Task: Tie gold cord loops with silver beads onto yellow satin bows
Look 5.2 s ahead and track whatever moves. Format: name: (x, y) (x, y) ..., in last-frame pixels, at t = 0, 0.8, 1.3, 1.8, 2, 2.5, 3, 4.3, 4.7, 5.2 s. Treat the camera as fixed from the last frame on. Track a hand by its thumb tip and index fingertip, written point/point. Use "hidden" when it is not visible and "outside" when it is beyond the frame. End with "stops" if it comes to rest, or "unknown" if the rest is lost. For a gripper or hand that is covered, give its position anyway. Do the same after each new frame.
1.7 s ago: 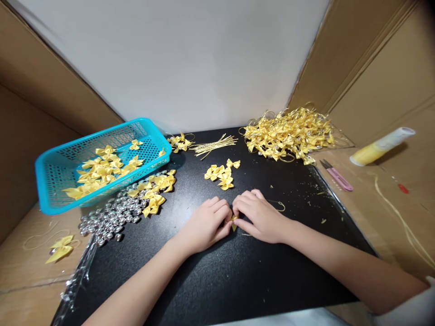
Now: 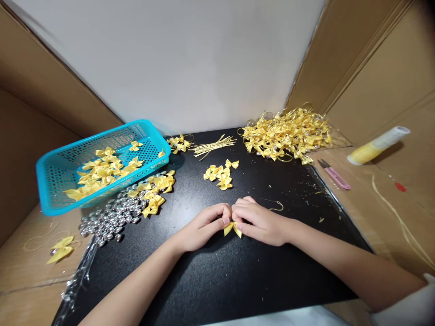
yellow satin bow: (232, 227) (230, 209) (147, 183) hidden hidden hidden hidden hidden hidden hidden
yellow satin bow: (226, 184) (226, 184) (226, 184) (228, 208) (229, 207) (229, 212) (226, 216) (234, 214) (233, 219) (234, 232)
left hand: (231, 219)/(224, 227) (226, 207)/(221, 207) (155, 177)/(150, 171) (220, 207)/(224, 199) (223, 207)/(224, 200) (224, 208)/(228, 206) (236, 214)/(226, 209) (229, 213)/(226, 217) (229, 215)/(226, 219) (231, 227)/(224, 233)
right hand: (235, 225)/(245, 229) (237, 205)/(239, 204) (236, 210)/(227, 197) (235, 208)/(235, 206) (233, 211)/(233, 205) (233, 214)/(232, 209) (231, 212)/(231, 212) (238, 211)/(238, 213) (233, 213)/(237, 215) (233, 224)/(239, 230)

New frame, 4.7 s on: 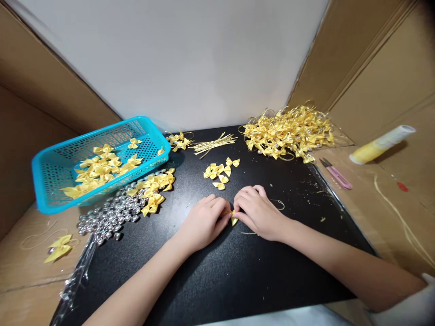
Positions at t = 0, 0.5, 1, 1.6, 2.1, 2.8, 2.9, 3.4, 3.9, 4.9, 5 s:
yellow satin bow: (234, 218) (235, 232) (234, 228) (234, 227) hidden hidden hidden hidden hidden hidden hidden
yellow satin bow: (221, 182) (221, 182) (221, 182) (221, 182) (221, 182) (231, 205) (230, 205) (233, 208) (239, 232) (235, 218) (231, 215)
left hand: (230, 214)/(226, 218) (231, 226)/(225, 232) (232, 217)/(224, 228) (234, 218)/(226, 228) (201, 188)/(195, 177) (227, 203)/(226, 208) (225, 201)/(225, 204) (229, 205)/(227, 205) (231, 211)/(233, 207) (225, 207)/(227, 206) (226, 208)/(229, 204)
right hand: (233, 212)/(238, 214) (233, 223)/(240, 229) (235, 221)/(241, 228) (235, 221)/(241, 227) (241, 201)/(238, 196) (235, 204)/(235, 204) (236, 202)/(238, 206) (235, 206)/(241, 212) (235, 209)/(234, 209) (239, 219)/(237, 223) (238, 217)/(233, 223)

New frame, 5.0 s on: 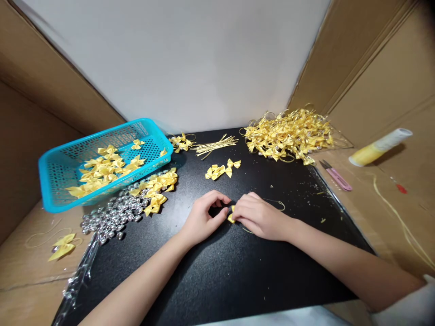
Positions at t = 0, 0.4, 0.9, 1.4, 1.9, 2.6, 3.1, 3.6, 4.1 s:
yellow satin bow: (232, 216) (231, 206) (233, 211) (235, 210) (236, 217) (237, 229) (236, 225) (167, 181) hidden
yellow satin bow: (212, 172) (212, 172) (212, 172) (212, 172) (212, 172) (212, 172) (212, 172) (212, 172) (213, 193)
left hand: (227, 209)/(231, 204) (230, 207)/(232, 207) (230, 210)/(230, 213) (230, 212)/(232, 213) (232, 215)/(231, 215) (235, 224)/(227, 230) (236, 219)/(227, 226) (176, 178)/(171, 176) (213, 199)/(215, 193)
right hand: (239, 218)/(235, 223) (239, 207)/(236, 204) (239, 206)/(235, 211) (239, 209)/(239, 210) (239, 209)/(242, 216) (238, 222)/(241, 229) (240, 219)/(247, 226) (243, 205)/(238, 197) (240, 206)/(236, 201)

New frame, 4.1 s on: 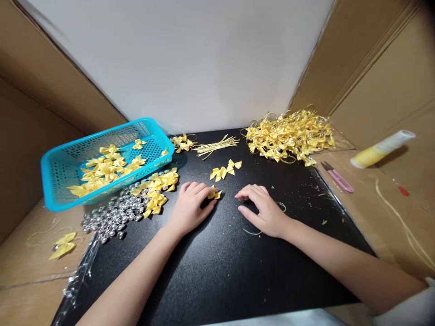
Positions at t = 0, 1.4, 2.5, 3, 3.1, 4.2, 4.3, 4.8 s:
yellow satin bow: (214, 194) (230, 205) (234, 213) stops
left hand: (213, 199)/(216, 194) (234, 210)/(231, 206) (228, 213)/(229, 214) stops
right hand: (241, 207)/(237, 202) (240, 212)/(234, 208) (239, 210)/(239, 215) stops

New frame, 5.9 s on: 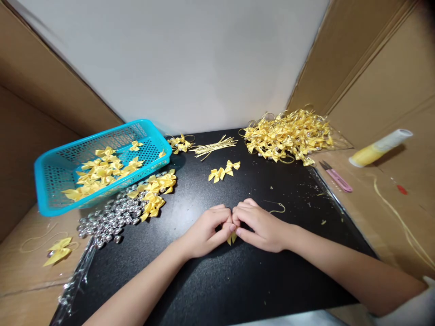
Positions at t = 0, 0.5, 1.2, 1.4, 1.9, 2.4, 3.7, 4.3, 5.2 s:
yellow satin bow: (232, 235) (234, 230) (235, 231) (235, 231) (174, 180) hidden hidden hidden hidden
yellow satin bow: (217, 174) (217, 174) (217, 174) (217, 174) (217, 174) (215, 210) (229, 210) (233, 205) (234, 211)
left hand: (235, 225)/(228, 235) (236, 219)/(227, 230) (236, 221)/(227, 231) (237, 222)/(227, 231) (186, 183)/(181, 176) (218, 204)/(215, 195) (225, 199)/(222, 198) (238, 215)/(237, 208) (228, 211)/(229, 213)
right hand: (236, 230)/(241, 231) (236, 226)/(246, 231) (237, 225)/(247, 230) (237, 224)/(248, 231) (239, 210)/(238, 208) (238, 212)/(237, 209) (236, 206)/(234, 214) (236, 209)/(238, 215) (238, 209)/(237, 213)

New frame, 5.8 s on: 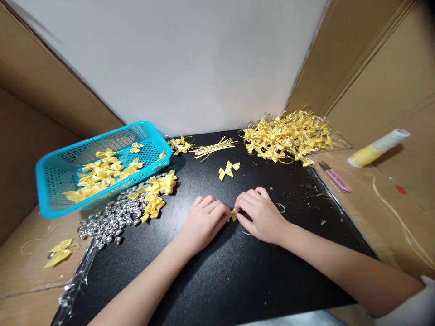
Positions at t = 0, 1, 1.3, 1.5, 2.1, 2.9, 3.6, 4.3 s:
yellow satin bow: (233, 215) (232, 231) (231, 230) (231, 230) (231, 228) (183, 169) stops
yellow satin bow: (225, 172) (225, 172) (225, 172) (225, 172) (225, 172) (225, 172) (219, 210) (232, 214)
left hand: (230, 214)/(226, 217) (232, 224)/(227, 232) (232, 220)/(226, 232) (232, 220)/(227, 231) (230, 218)/(225, 230) (227, 206)/(227, 186) (229, 207)/(230, 202) (235, 213)/(230, 196)
right hand: (237, 213)/(238, 216) (233, 225)/(239, 229) (234, 225)/(241, 229) (233, 225)/(242, 229) (234, 224)/(241, 227) (238, 210)/(236, 206) (235, 213)/(235, 207) (234, 214)/(228, 209)

